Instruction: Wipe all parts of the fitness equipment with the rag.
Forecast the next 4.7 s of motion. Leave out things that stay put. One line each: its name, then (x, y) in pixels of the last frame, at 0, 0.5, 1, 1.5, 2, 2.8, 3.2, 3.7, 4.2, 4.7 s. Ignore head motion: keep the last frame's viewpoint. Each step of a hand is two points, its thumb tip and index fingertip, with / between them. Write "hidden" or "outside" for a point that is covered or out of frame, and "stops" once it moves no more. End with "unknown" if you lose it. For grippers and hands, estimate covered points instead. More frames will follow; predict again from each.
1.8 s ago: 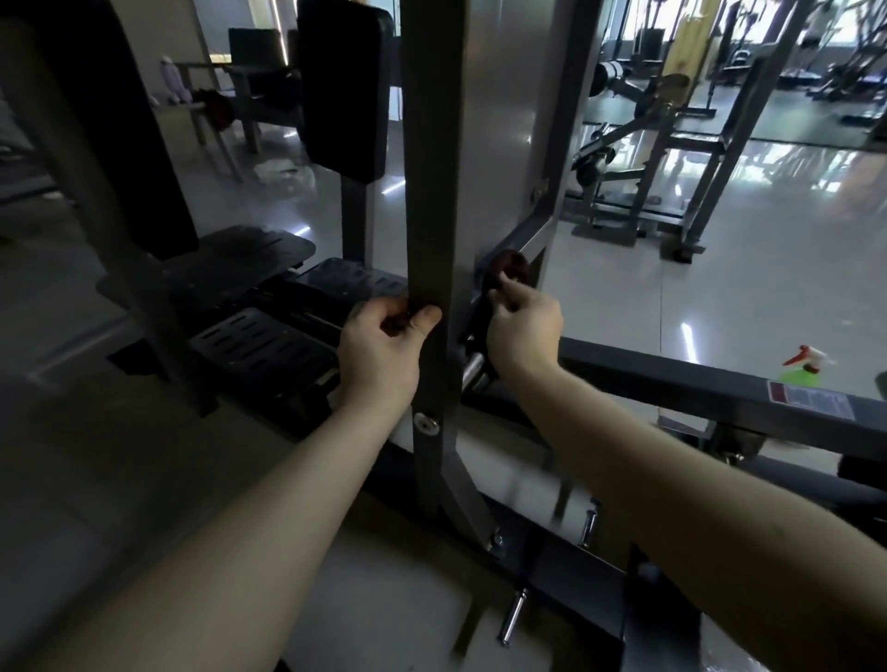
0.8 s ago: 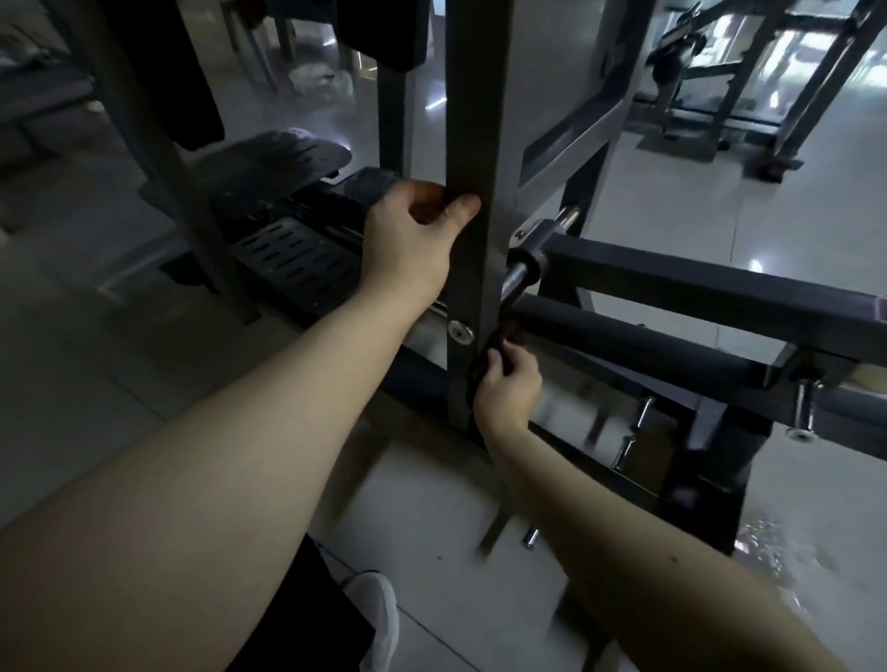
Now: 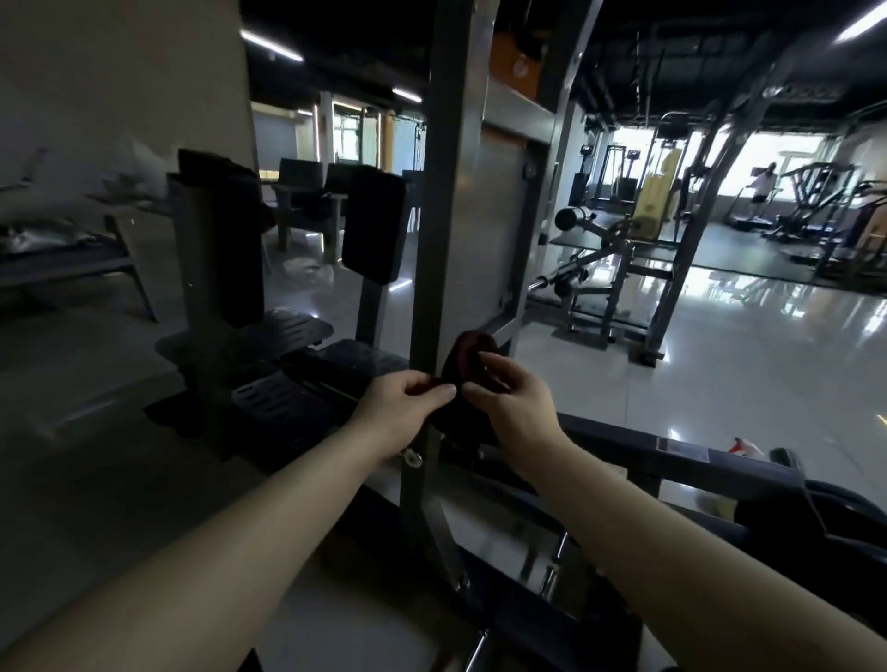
dark red rag: (466, 385) (440, 403) (450, 332) (459, 164) outside outside outside outside outside outside
left hand: (452, 389)/(449, 388) (421, 375)/(415, 379) (434, 307)/(423, 292) (423, 168)/(412, 155) outside outside outside outside outside outside
right hand: (462, 387)/(475, 354) (457, 392)/(454, 371) (470, 316)/(479, 317) (486, 113)/(477, 151) outside outside outside outside outside outside

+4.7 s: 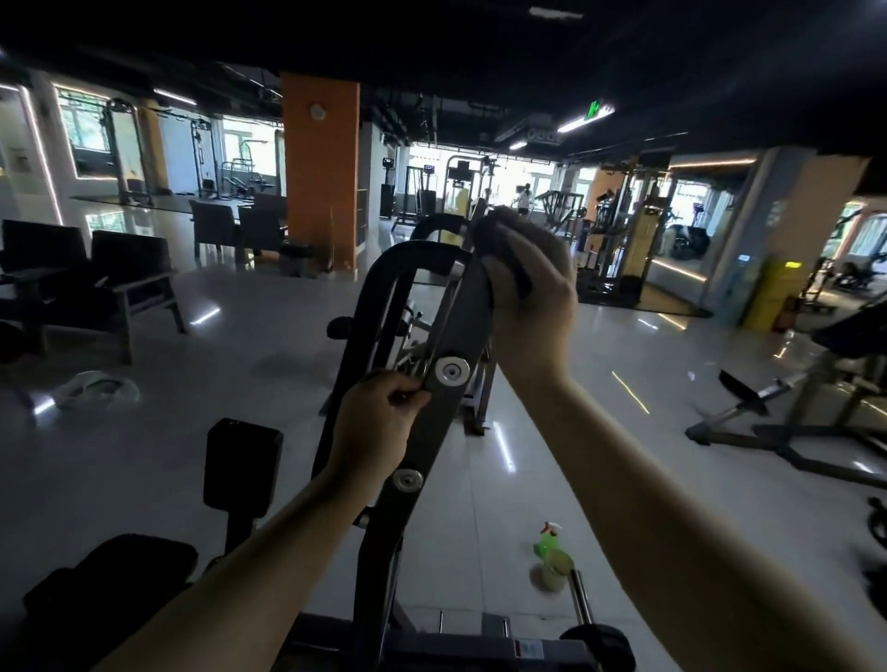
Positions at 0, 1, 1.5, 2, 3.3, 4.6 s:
dark red rag: (506, 238) (517, 231) (513, 242) (487, 204) (486, 213) (415, 396)
left hand: (424, 395)/(421, 387) (423, 393)/(420, 387) (421, 393)/(417, 387) (426, 396)/(422, 388) (493, 223)/(476, 200) (433, 418)/(415, 401)
right hand: (492, 261)/(497, 230) (508, 249)/(522, 243) (500, 251)/(519, 252) (481, 217)/(486, 203) (530, 320)/(519, 282) (486, 402)/(475, 367)

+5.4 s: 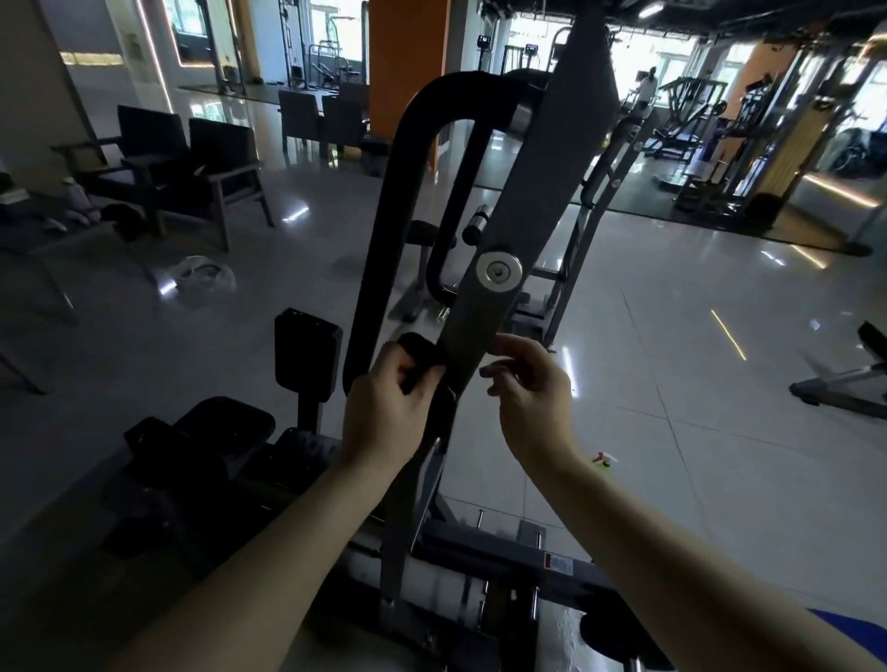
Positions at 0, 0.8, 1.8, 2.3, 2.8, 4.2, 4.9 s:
dark red rag: (420, 360) (448, 280) (450, 437) (453, 411) (482, 178) (555, 109) (426, 395)
left hand: (437, 372)/(419, 370) (473, 303)/(453, 287) (443, 401)/(449, 385) (380, 278)/(383, 262) (379, 277)/(388, 270) (375, 283)/(382, 269) (340, 334)/(364, 321)
right hand: (498, 371)/(491, 340) (496, 377)/(484, 345) (490, 397)/(462, 388) (494, 379)/(489, 378) (475, 180)/(499, 173) (546, 134)/(543, 147) (415, 409)/(412, 390)

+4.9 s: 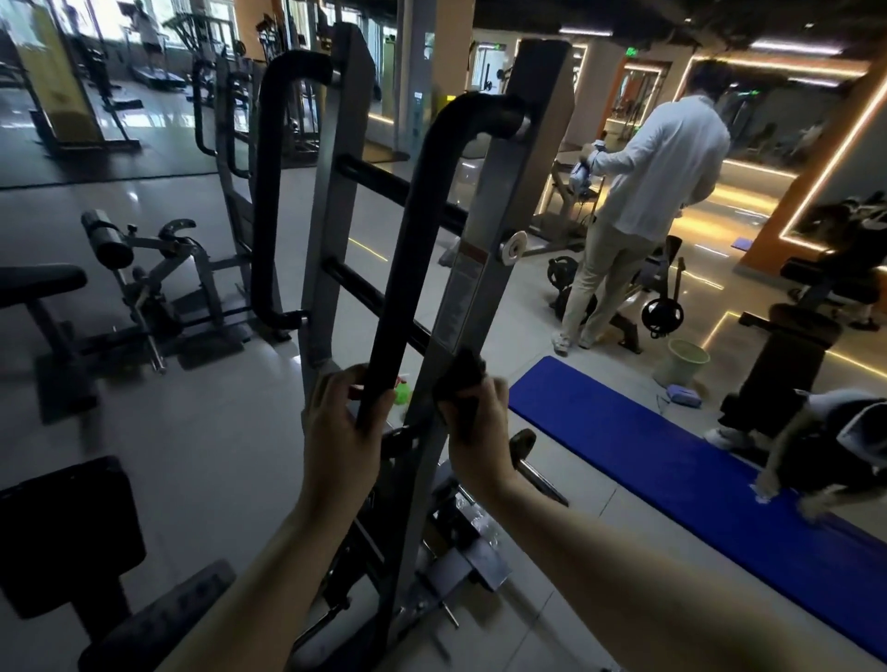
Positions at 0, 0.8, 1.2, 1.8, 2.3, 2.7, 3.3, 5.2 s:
dark red rag: (460, 385) (442, 426) (428, 464) (420, 495) (431, 469) (419, 514) (479, 248) (438, 341)
left hand: (393, 389)/(379, 367) (384, 423)/(363, 405) (382, 420)/(362, 403) (383, 424)/(365, 406) (383, 425)/(365, 407) (380, 426)/(360, 412) (381, 418)/(367, 413) (377, 418)/(366, 418)
right hand: (450, 405)/(452, 390) (426, 438)/(436, 426) (412, 480)/(421, 462) (402, 506)/(416, 492) (414, 482)/(431, 468) (400, 523)/(413, 510) (493, 271)/(489, 258) (438, 386)/(418, 377)

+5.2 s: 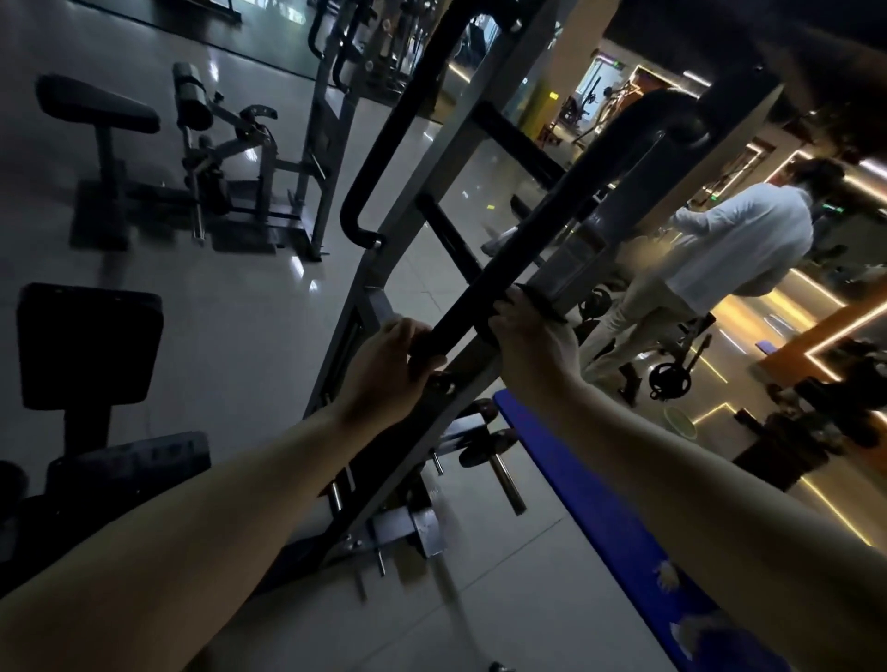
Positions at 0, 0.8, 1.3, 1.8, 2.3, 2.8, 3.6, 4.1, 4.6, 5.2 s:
dark red rag: (516, 308) (458, 466) (409, 510) (393, 425) (387, 436) (404, 401) (393, 393) (404, 395) (390, 423) (396, 434)
left hand: (442, 351)/(428, 348) (409, 397)/(394, 386) (419, 492)/(409, 487) (403, 438)/(404, 434) (387, 437)/(390, 434) (435, 427)/(432, 409) (407, 425)/(411, 422) (426, 416)/(430, 414) (393, 424)/(398, 429) (384, 428)/(391, 435)
right hand: (498, 347)/(483, 332) (473, 448)/(452, 435) (430, 500)/(411, 489) (452, 429)/(479, 385) (452, 405)/(457, 383) stops

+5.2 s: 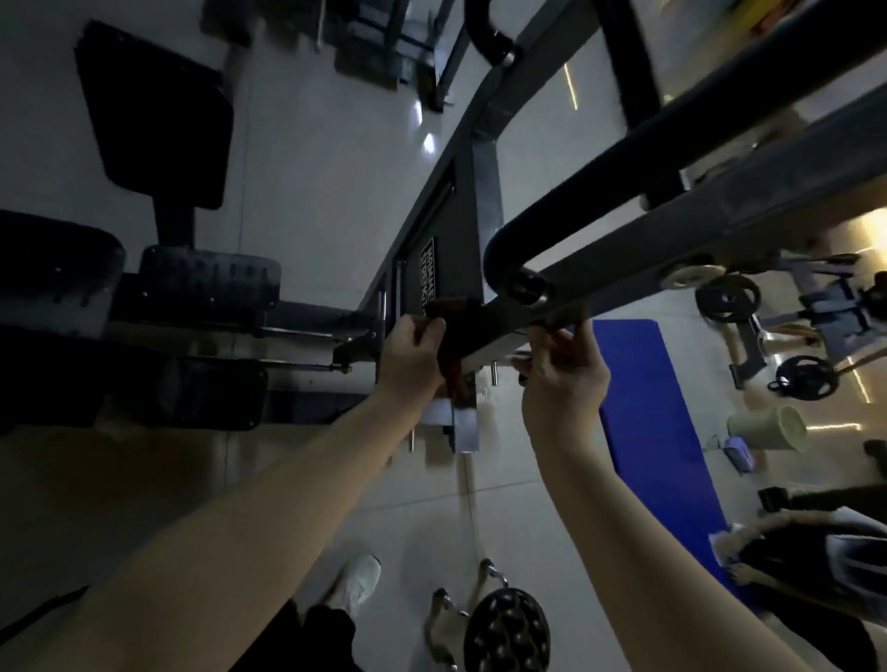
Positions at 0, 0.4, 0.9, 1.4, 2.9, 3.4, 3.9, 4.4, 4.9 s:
dark red rag: (449, 333) (477, 374) (683, 334) hidden outside outside outside hidden hidden
left hand: (437, 321)/(443, 331) (484, 327)/(495, 342) (670, 193)/(675, 179) outside outside/(881, 35) outside outside (873, 45)/outside (871, 42)/(834, 7)
right hand: (537, 331)/(554, 303) (522, 340)/(465, 354) (758, 311)/(723, 266) unknown

